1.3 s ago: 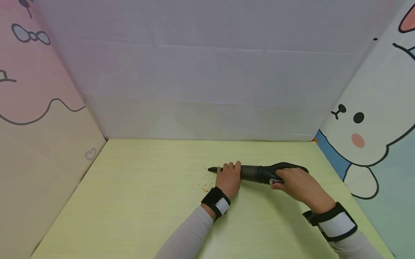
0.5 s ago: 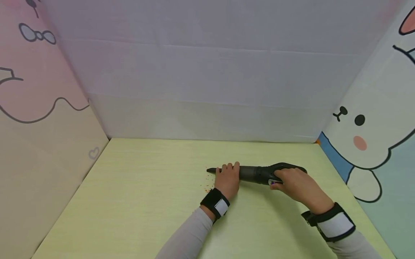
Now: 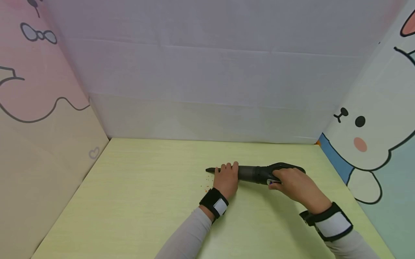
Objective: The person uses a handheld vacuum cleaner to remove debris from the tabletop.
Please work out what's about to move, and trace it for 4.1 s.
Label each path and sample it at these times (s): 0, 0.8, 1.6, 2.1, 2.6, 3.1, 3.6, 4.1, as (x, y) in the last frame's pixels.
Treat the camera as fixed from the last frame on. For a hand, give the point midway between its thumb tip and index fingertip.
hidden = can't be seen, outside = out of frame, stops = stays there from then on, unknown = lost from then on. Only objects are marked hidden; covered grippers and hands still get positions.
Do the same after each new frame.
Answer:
black handheld vacuum cleaner: (256, 174) (263, 175) (270, 178) (272, 178) (272, 180) (268, 182) (266, 183) (264, 181)
left hand: (236, 172) (243, 173) (248, 174) (250, 176) (249, 178) (247, 180) (244, 181) (242, 180)
right hand: (273, 187) (279, 188) (287, 190) (289, 189) (289, 191) (285, 193) (281, 193) (280, 192)

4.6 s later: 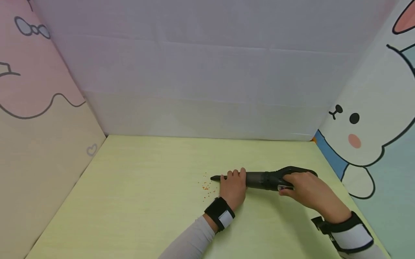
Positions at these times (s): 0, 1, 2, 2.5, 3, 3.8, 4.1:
black handheld vacuum cleaner: (265, 181) (265, 186) (268, 189) (272, 192) (273, 194) stops
left hand: (243, 180) (244, 185) (246, 188) (250, 190) (251, 192) (250, 194) (249, 194)
right hand: (281, 191) (281, 197) (283, 201) (288, 203) (290, 206) (293, 209) (289, 208)

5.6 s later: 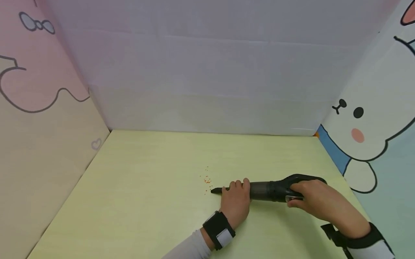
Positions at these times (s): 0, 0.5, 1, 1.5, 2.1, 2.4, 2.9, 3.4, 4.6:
black handheld vacuum cleaner: (270, 191) (268, 192) (265, 192) (268, 187) (268, 186) (267, 184) (265, 182) (264, 181) (263, 177)
left hand: (248, 191) (245, 192) (243, 192) (244, 186) (245, 185) (243, 184) (242, 182) (241, 180) (240, 175)
right hand: (287, 203) (285, 204) (284, 204) (286, 200) (287, 199) (285, 198) (283, 196) (281, 193) (280, 189)

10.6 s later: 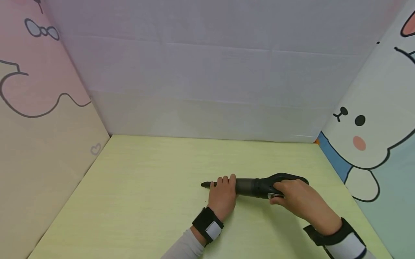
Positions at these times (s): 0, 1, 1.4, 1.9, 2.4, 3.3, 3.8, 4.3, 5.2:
black handheld vacuum cleaner: (255, 188) (263, 188) (262, 191) (262, 193) (265, 195) (266, 200) (262, 200) (260, 197) (260, 192)
left hand: (235, 186) (240, 186) (240, 188) (239, 192) (241, 194) (242, 200) (239, 201) (237, 198) (237, 193)
right hand: (272, 199) (278, 202) (279, 205) (280, 206) (283, 209) (287, 214) (283, 214) (279, 211) (278, 205)

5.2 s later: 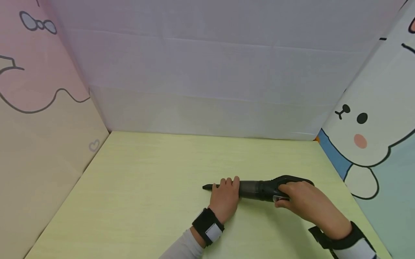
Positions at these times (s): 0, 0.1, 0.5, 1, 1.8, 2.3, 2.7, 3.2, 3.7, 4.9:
black handheld vacuum cleaner: (259, 190) (259, 189) (258, 187) (256, 183) (251, 174) (254, 173) (262, 168) (267, 166) (271, 165) (275, 164)
left hand: (237, 190) (237, 189) (237, 186) (235, 181) (232, 170) (236, 168) (242, 161) (250, 158) (254, 159) (260, 160)
right hand: (277, 203) (277, 202) (276, 199) (274, 193) (269, 185) (272, 185) (279, 182) (286, 178) (289, 176) (294, 174)

